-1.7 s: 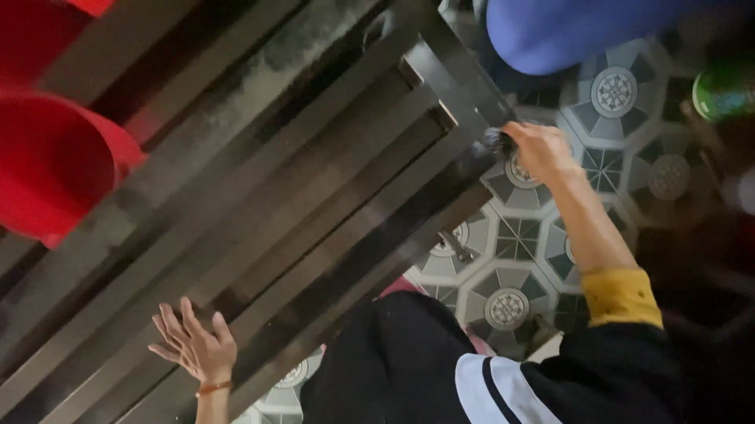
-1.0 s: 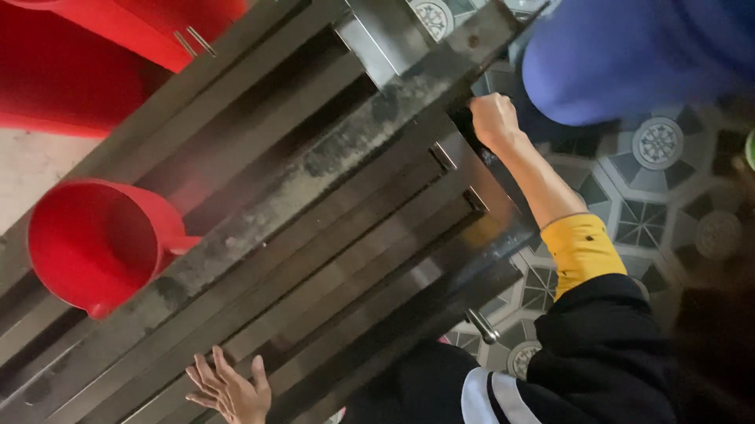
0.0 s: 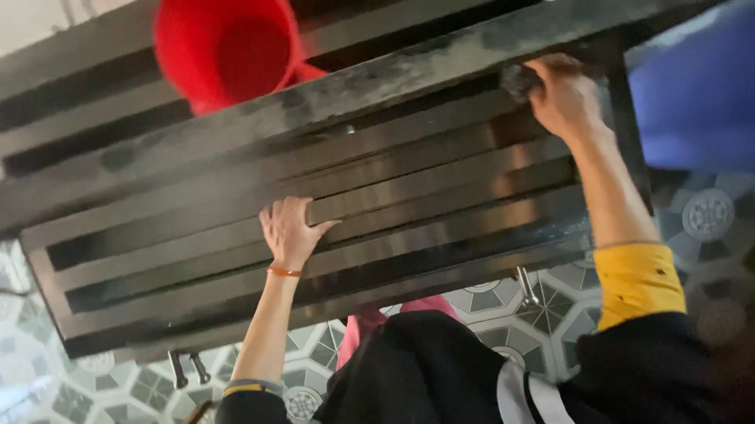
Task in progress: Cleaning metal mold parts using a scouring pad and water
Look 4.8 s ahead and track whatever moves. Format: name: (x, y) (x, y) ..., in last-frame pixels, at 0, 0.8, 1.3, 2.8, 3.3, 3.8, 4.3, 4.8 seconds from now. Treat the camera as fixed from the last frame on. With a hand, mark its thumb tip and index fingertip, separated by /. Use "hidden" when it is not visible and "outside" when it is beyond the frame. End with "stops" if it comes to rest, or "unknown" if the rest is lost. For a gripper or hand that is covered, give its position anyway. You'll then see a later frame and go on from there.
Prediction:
grey steel wool scouring pad: (520, 81) (539, 97) (488, 118) (131, 197) (274, 154) (130, 204) (72, 275) (111, 307)
left hand: (338, 221)/(310, 204) (335, 257)/(312, 238) (336, 255)/(316, 242) (100, 297)/(47, 298) (82, 312)/(45, 310) (58, 297)/(85, 295) (104, 333)/(100, 333) (115, 312)/(124, 317)
right hand: (537, 83)/(532, 60) (538, 107)/(538, 100) (485, 125)/(487, 126) (125, 211)/(143, 191) (278, 181)/(277, 150) (120, 217)/(135, 192) (88, 291)/(81, 277) (113, 315)/(111, 300)

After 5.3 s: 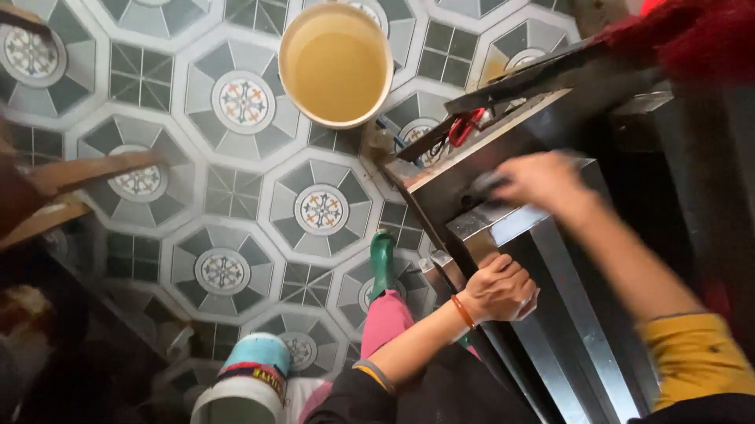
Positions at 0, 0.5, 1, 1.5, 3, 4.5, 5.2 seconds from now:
grey steel wool scouring pad: (490, 187) (543, 152) (522, 157) (459, 199) (535, 294) (516, 251) (508, 223)
left hand: (535, 286)/(522, 293) (537, 293)/(518, 294) (537, 299)/(518, 301) (533, 299)/(520, 297) (496, 278)/(492, 277) (528, 235)/(532, 222) (526, 228)/(527, 215)
right hand: (491, 200)/(501, 184) (523, 172)/(540, 163) (506, 180)/(520, 163) (464, 216)/(479, 195) (524, 306)/(539, 277) (522, 273)/(509, 252) (506, 249)/(500, 231)

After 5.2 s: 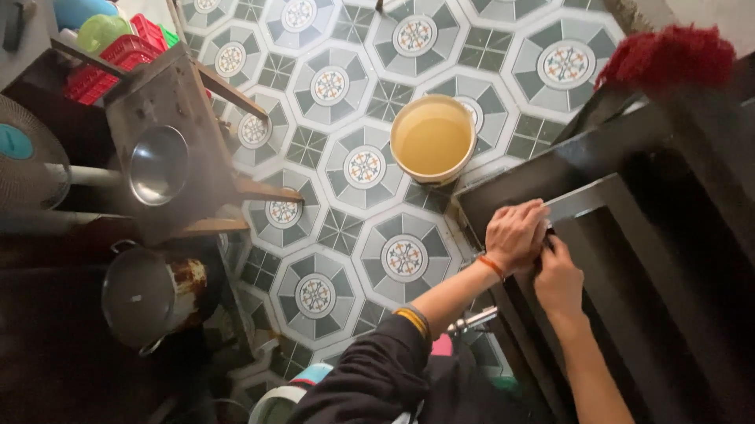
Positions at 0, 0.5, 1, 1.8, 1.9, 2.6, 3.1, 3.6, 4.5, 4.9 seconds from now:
grey steel wool scouring pad: (547, 239) (626, 413) outside outside outside outside outside outside outside outside
left hand: (546, 222)/(547, 211) (536, 220)/(539, 203) (526, 296)/(553, 299) outside outside outside outside outside outside outside
right hand: (545, 263)/(540, 246) (582, 366)/(581, 337) outside outside outside outside outside outside outside outside

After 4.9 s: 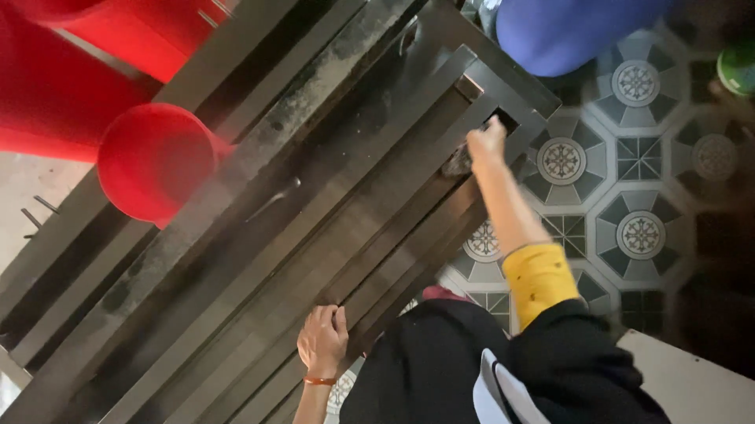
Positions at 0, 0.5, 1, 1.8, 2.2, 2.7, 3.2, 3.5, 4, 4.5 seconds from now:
grey steel wool scouring pad: (462, 158) (461, 164) (476, 147) (338, 314) (332, 319) (314, 333) outside outside (253, 410) outside
left hand: (340, 312)/(339, 315) (349, 313)/(345, 314) (349, 315)/(345, 315) outside outside outside outside outside outside outside
right hand: (473, 141)/(482, 121) (449, 156)/(466, 140) (469, 147)/(479, 134) (344, 291)/(351, 287) (331, 303)/(334, 296) (317, 317)/(319, 314) outside outside/(224, 419) (246, 394)/(247, 390) (236, 396)/(245, 391)

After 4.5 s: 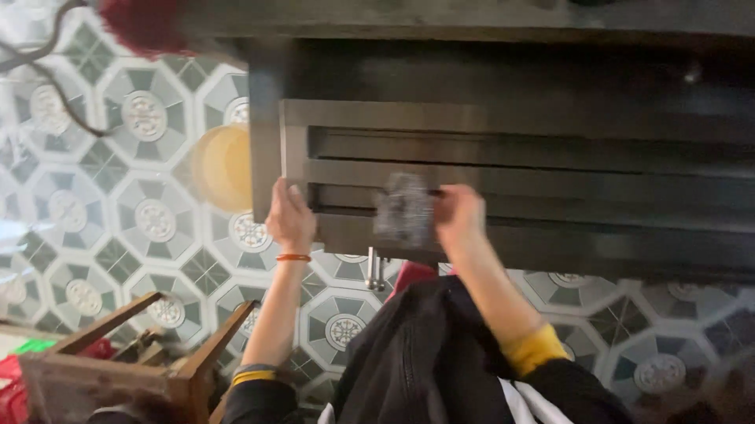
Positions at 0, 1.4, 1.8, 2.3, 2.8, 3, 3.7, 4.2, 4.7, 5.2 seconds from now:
grey steel wool scouring pad: (405, 212) outside outside outside outside outside outside outside outside outside
left hand: (292, 191)/(285, 181) (714, 206)/(685, 175) (724, 202)/(689, 175) (727, 202)/(697, 175) (725, 205)/(695, 178) (729, 202)/(693, 179) (723, 201)/(679, 179) (607, 179)/(568, 172) (469, 172)/(441, 142) (409, 198)/(391, 168)
right hand: (439, 189)/(449, 193) outside outside outside outside outside outside (706, 185)/(710, 187) outside (688, 180)/(688, 172)

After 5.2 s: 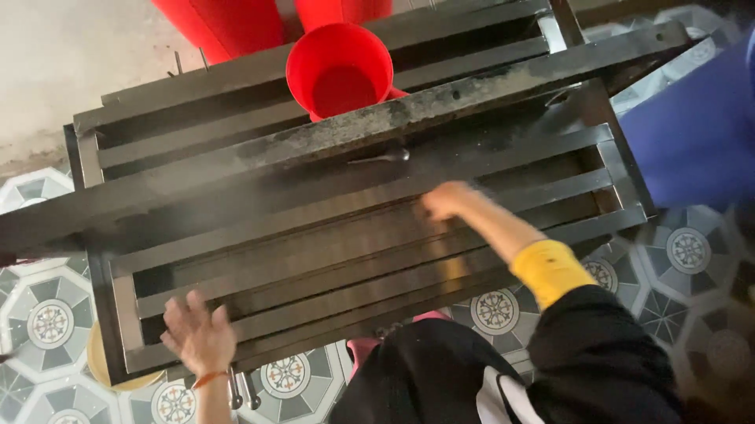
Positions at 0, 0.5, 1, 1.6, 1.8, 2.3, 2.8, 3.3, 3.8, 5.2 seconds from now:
grey steel wool scouring pad: (472, 193) (348, 232) (414, 213) (352, 213) (261, 238) (168, 279) (166, 267) (205, 258) (221, 257) hidden
left hand: (224, 308)/(202, 290) (207, 320)/(178, 306) (149, 318)/(118, 315) (152, 320)/(120, 313) (148, 320)/(121, 310) (159, 319)/(122, 311) (165, 318)/(123, 312) (166, 320)/(124, 312) (165, 331)/(124, 314) (415, 234)/(396, 236)
right hand: (432, 220)/(433, 214) (323, 254)/(327, 258) (375, 238)/(380, 231) (332, 242)/(330, 242) (242, 270)/(250, 268) (177, 271)/(158, 279) (179, 268)/(144, 254) (213, 237)/(174, 229) (228, 235)/(187, 224) (458, 161)/(456, 139)

